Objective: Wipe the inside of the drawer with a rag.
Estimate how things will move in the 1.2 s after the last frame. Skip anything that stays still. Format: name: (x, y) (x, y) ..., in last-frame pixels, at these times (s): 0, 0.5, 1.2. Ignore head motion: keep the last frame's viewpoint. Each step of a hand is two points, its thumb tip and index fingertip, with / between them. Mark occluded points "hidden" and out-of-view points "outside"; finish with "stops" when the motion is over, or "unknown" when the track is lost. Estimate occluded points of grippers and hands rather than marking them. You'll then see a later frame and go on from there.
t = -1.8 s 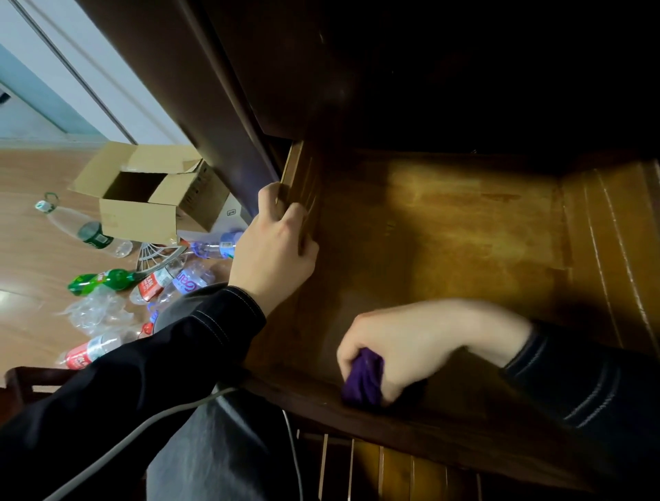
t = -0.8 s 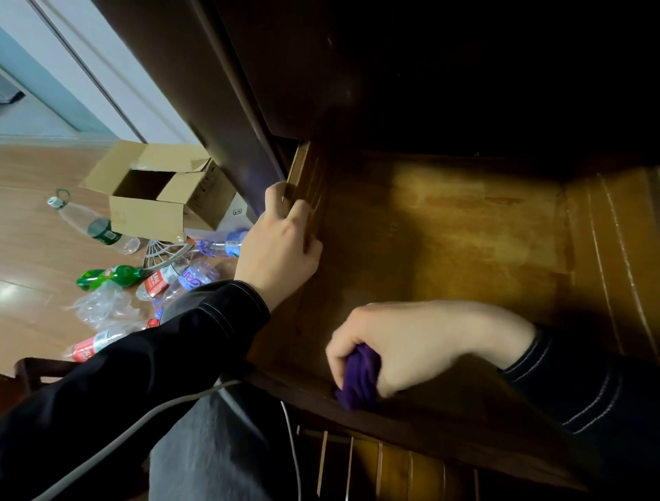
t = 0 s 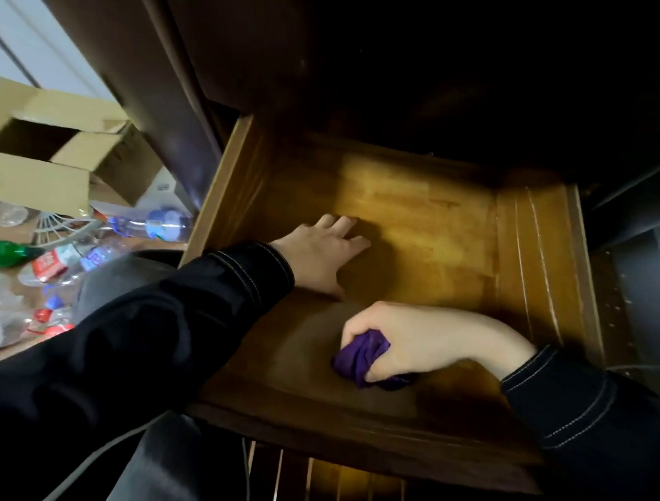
purple rag: (363, 358) (340, 387) (352, 389)
left hand: (346, 296)/(371, 235) (344, 291)/(371, 232) (337, 284)/(371, 235)
right hand: (364, 373)/(351, 363) (348, 403)/(340, 395) (344, 397)/(330, 385)

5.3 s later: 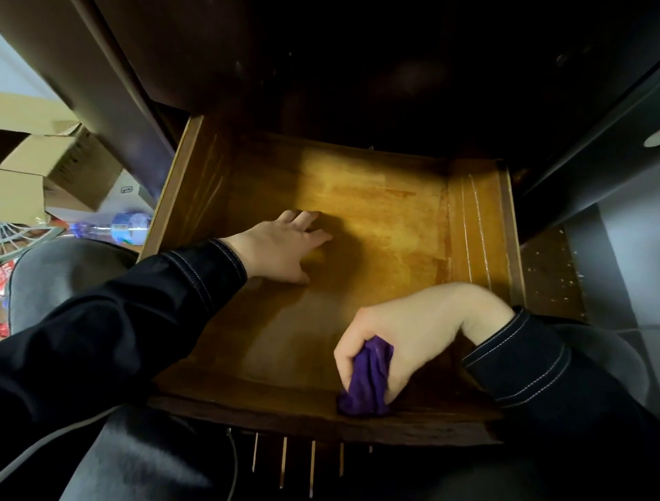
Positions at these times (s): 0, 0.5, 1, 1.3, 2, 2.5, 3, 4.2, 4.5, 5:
purple rag: hidden hidden (360, 342) (369, 291) (380, 372) (391, 380) (383, 382) (386, 390) (388, 381) (403, 384)
left hand: (310, 278)/(335, 228) (310, 278)/(334, 229) (329, 277)/(346, 237) (356, 288)/(376, 243) (392, 386)/(394, 378) (399, 395)/(406, 380) (388, 393)/(384, 392) (414, 394)/(407, 398) (404, 391)/(395, 392) (428, 388)/(423, 394)

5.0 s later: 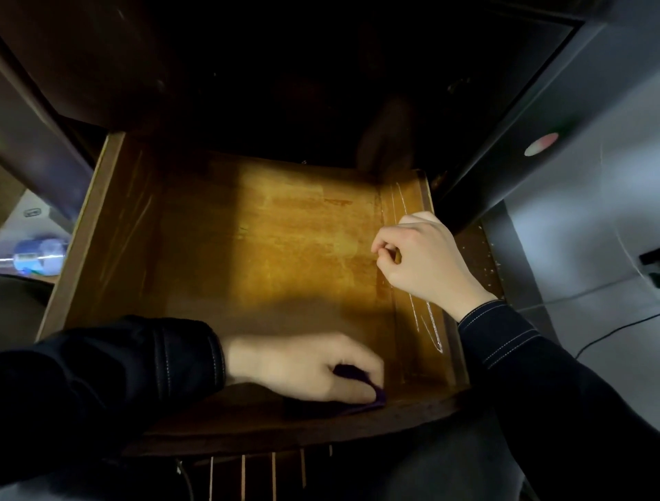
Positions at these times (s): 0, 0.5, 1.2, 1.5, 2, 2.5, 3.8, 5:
purple rag: (353, 384) (351, 379) (373, 380) (388, 375) (386, 372) (365, 379) (415, 365) (419, 367)
left hand: (375, 384)/(372, 390) (370, 389)/(368, 389) (394, 387)/(395, 389) (408, 386)/(409, 389) (406, 383)/(407, 384) (364, 384)/(378, 380) (426, 380)/(419, 373) (427, 380)/(418, 378)

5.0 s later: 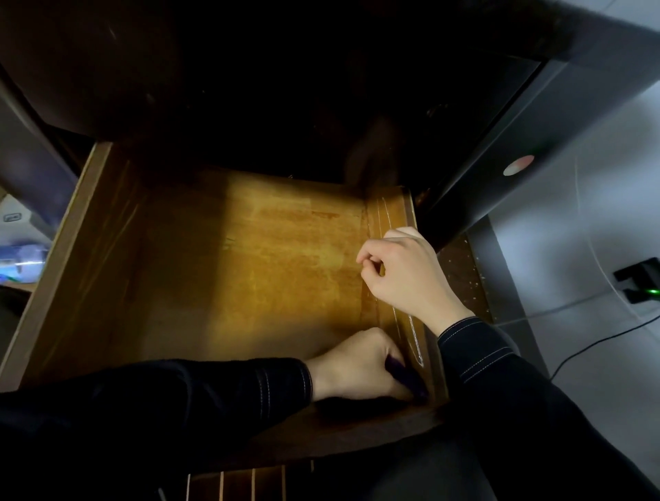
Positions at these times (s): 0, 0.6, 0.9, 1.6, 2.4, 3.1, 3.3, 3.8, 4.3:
purple rag: (402, 378) (347, 354) (293, 304) (213, 251) (161, 184) (155, 179) (143, 173) (160, 178) (144, 171)
left hand: (410, 391)/(401, 389) (375, 336)/(373, 334) (309, 278)/(313, 271) (80, 176)/(93, 166) (94, 164)/(91, 158) stops
right hand: (364, 260)/(359, 265) (366, 260)/(358, 264) (330, 230)/(323, 222) (207, 238)/(206, 237) (163, 188)/(156, 178) (166, 199)/(164, 180) (150, 193)/(140, 179) (164, 197)/(150, 175) (155, 196)/(141, 182)

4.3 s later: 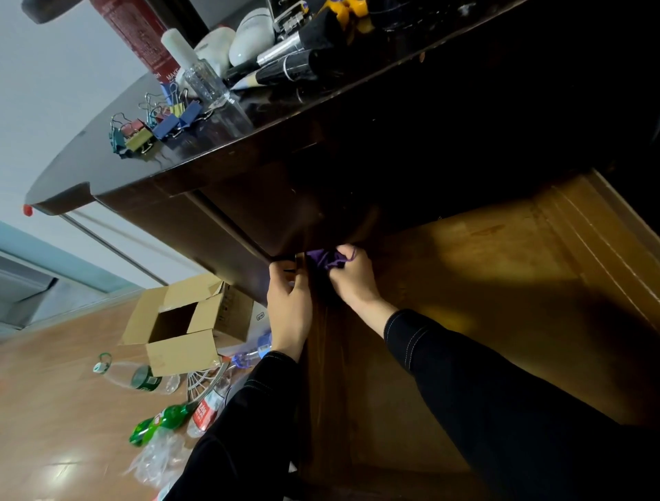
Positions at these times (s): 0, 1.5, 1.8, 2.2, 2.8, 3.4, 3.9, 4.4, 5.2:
purple rag: (325, 260) (327, 270) (319, 263) (321, 268) (334, 290) (337, 297) (339, 297) (333, 295) (333, 307)
right hand: (337, 275)/(326, 269) (332, 284)/(318, 269) (328, 278)/(316, 271) (326, 283)/(316, 278) (339, 296)/(325, 283) (337, 310)/(321, 288) (343, 301)/(328, 290) (333, 310)/(309, 292) (332, 323)/(313, 307)

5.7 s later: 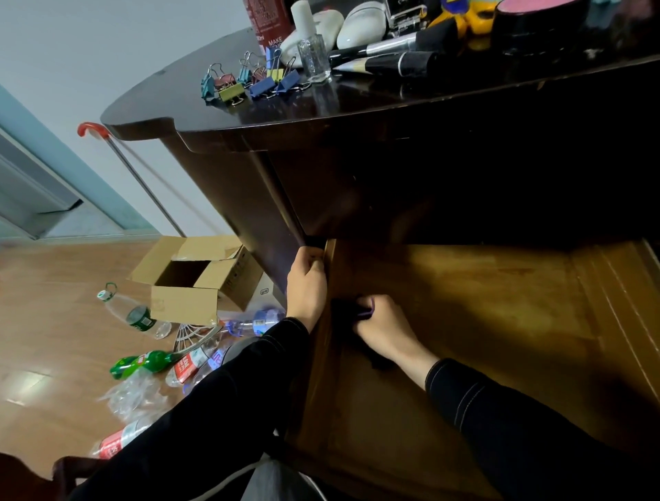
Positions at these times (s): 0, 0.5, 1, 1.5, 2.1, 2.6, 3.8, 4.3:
purple rag: (353, 315) (348, 291) (349, 314) (348, 321) (343, 330) (347, 337) (338, 331) (340, 364)
right hand: (353, 321)/(340, 308) (347, 305)/(339, 288) (349, 328)/(332, 312) (349, 326)/(344, 328) (339, 343)/(341, 323) (347, 344)/(346, 333) (327, 348)/(332, 332) (330, 381)/(331, 355)

